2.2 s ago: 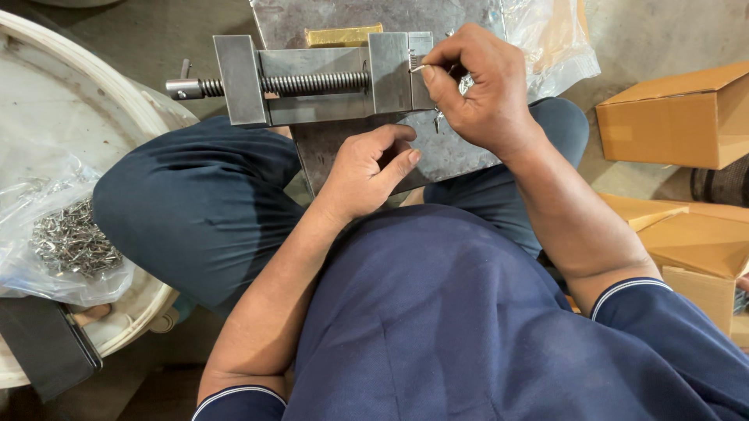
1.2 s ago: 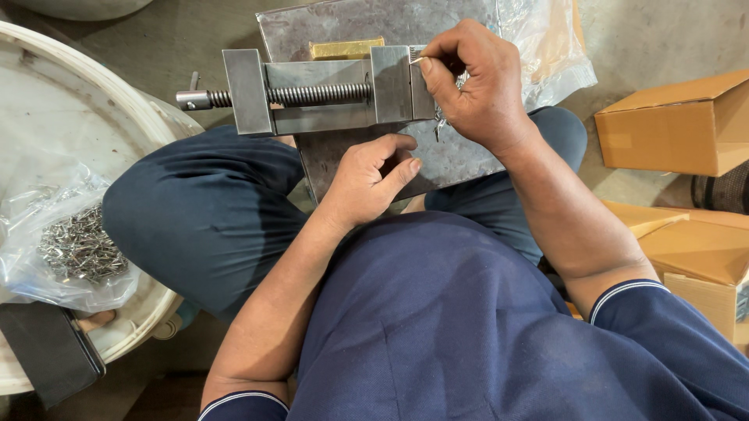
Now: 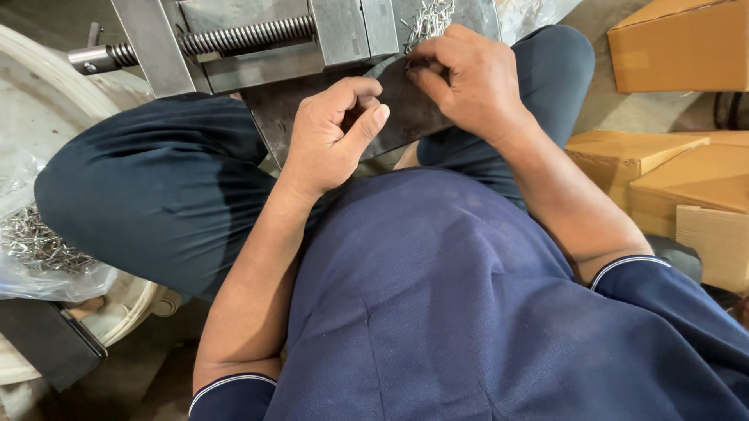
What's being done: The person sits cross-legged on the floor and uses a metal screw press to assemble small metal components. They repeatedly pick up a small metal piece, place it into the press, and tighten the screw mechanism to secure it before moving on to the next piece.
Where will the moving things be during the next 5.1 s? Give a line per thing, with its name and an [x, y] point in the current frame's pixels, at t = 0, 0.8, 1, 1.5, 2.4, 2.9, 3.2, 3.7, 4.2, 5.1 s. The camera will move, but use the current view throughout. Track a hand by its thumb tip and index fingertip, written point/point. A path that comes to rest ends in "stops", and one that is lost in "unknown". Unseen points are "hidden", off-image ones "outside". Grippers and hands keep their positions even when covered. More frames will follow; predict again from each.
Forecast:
small bent metal pin: [408, 66] [392, 93] [409, 50] outside hidden hidden hidden hidden hidden hidden
small bent metal pin: hidden hidden hidden hidden hidden [409, 51] [400, 73] [390, 86] [399, 81] outside
left hand: [385, 111]/[379, 98] [390, 107]/[387, 101] [387, 106]/[383, 85] [390, 107]/[384, 86] [387, 111]/[382, 93] [383, 106]/[377, 89] [403, 91]/[390, 78] [390, 98]/[388, 92] [395, 98]/[391, 92] [404, 108]/[394, 86]
right hand: [414, 72]/[417, 56] [401, 90]/[404, 83] [414, 53]/[422, 46] outside [439, 30]/[442, 17] [417, 57]/[422, 50] [408, 68]/[415, 63] [394, 84]/[393, 71] [407, 78]/[408, 69] outside

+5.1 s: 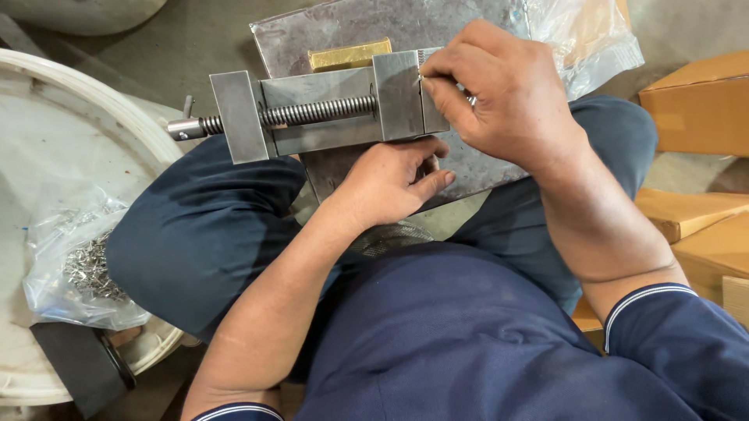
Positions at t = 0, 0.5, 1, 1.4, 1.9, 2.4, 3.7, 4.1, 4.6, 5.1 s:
small bent metal pin: hidden hidden [452, 136] [443, 166] [439, 171] [439, 102] hidden hidden hidden hidden
left hand: [451, 179]/[442, 156] [438, 184]/[432, 161] [442, 183]/[436, 157] [442, 174]/[437, 161] [434, 181]/[432, 173] [434, 174]/[429, 157] [441, 180]/[433, 160] stops
right hand: [442, 81]/[441, 73] [482, 140]/[481, 131] [462, 137]/[467, 132] [454, 168]/[449, 165] [450, 165]/[444, 166] [452, 109]/[459, 105] [465, 128]/[464, 111] [472, 140]/[469, 131] [475, 136]/[474, 125] [471, 136]/[476, 131]

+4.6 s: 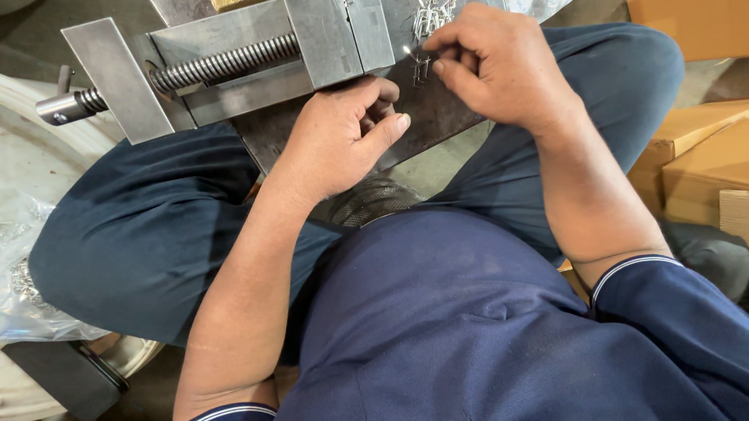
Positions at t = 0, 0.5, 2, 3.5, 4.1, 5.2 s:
small bent metal pin: [424, 62] [420, 57] outside hidden hidden hidden
small bent metal pin: hidden hidden hidden [420, 88] [401, 96] outside
left hand: [406, 122]/[396, 101] [407, 122]/[395, 99] [408, 118]/[397, 92] [404, 120]/[395, 78] [405, 114]/[392, 110] [407, 118]/[397, 94]
right hand: [439, 65]/[435, 51] [435, 66]/[440, 58] outside [427, 81]/[425, 81] [412, 91]/[412, 87] outside

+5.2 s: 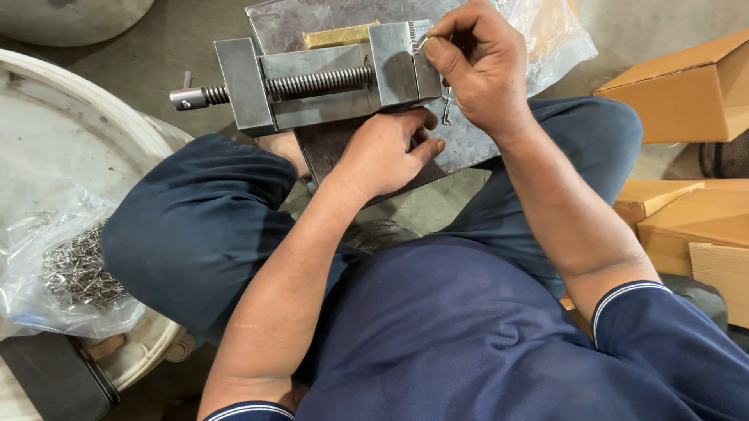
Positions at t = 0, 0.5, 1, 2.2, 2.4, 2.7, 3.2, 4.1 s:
small bent metal pin: hidden hidden hidden [441, 102] [470, 102] [451, 127] [440, 132] [420, 48]
left hand: [441, 146]/[432, 128] [441, 145]/[433, 129] [433, 145]/[429, 131] [438, 148]/[431, 129] [438, 148]/[433, 125] [443, 145]/[443, 119] [434, 140]/[432, 144] [439, 150]/[421, 135]
right hand: [430, 44]/[438, 36] [428, 45]/[437, 40] [470, 122]/[472, 114] [452, 109]/[460, 106] [473, 99]/[472, 105] [468, 114]/[463, 123] [448, 131]/[449, 126] [432, 44]/[439, 44]

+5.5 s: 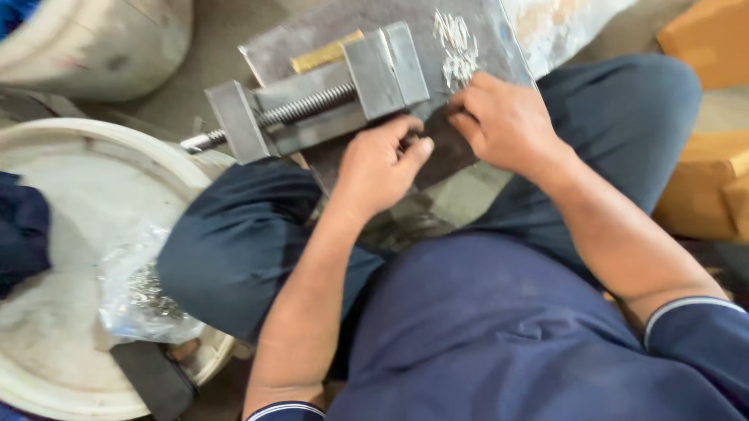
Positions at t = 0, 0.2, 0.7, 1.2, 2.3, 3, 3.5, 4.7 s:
small bent metal pin: hidden [440, 125] [432, 138] [409, 80] hidden hidden hidden hidden
small bent metal pin: hidden [448, 98] [448, 98] [448, 98] [448, 98] [439, 131] [442, 101] hidden
left hand: [428, 146]/[420, 128] [433, 147]/[427, 115] [432, 147]/[420, 153] [440, 151]/[430, 128] stops
right hand: [454, 121]/[455, 111] [449, 130]/[450, 124] [444, 139]/[441, 134] [430, 80]/[431, 74] [471, 111]/[471, 103] [450, 124]/[447, 125] [447, 104]/[452, 99] [457, 97]/[459, 90]

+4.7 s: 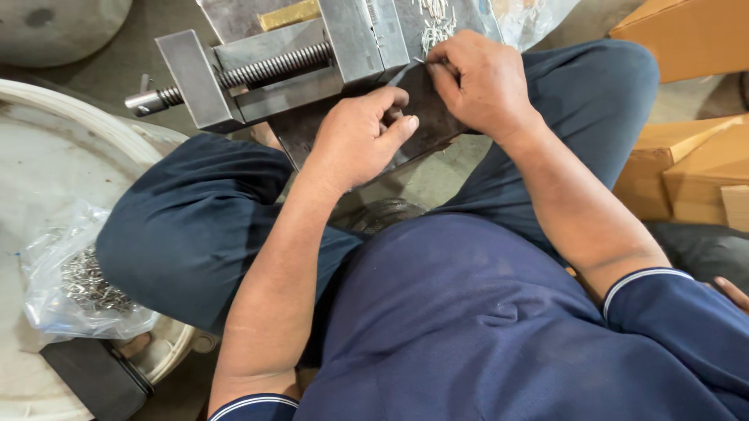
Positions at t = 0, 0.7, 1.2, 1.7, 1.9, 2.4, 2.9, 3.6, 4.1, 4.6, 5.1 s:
small bent metal pin: [420, 61] [420, 77] [385, 34] hidden hidden hidden hidden hidden hidden hidden hidden
small bent metal pin: hidden hidden hidden hidden hidden hidden [426, 91] [430, 85] [418, 100] [398, 26] [387, 26]
left hand: [414, 122]/[406, 100] [415, 115]/[407, 100] [419, 120]/[408, 97] [417, 121]/[407, 99] [415, 121]/[407, 97] [405, 122]/[401, 99] [405, 118]/[401, 99] [441, 115]/[420, 94] [419, 112]/[408, 113] [420, 112]/[410, 92] [419, 113]/[409, 94]
right hand: [434, 67]/[437, 60] [424, 76]/[429, 71] [398, 32]/[406, 26] [440, 15]/[439, 3] [454, 49]/[448, 35] [458, 76]/[453, 60] [438, 93]/[434, 79] [435, 84]/[439, 76] [428, 99]/[429, 91] [420, 20]/[423, 15] [411, 20]/[407, 13]

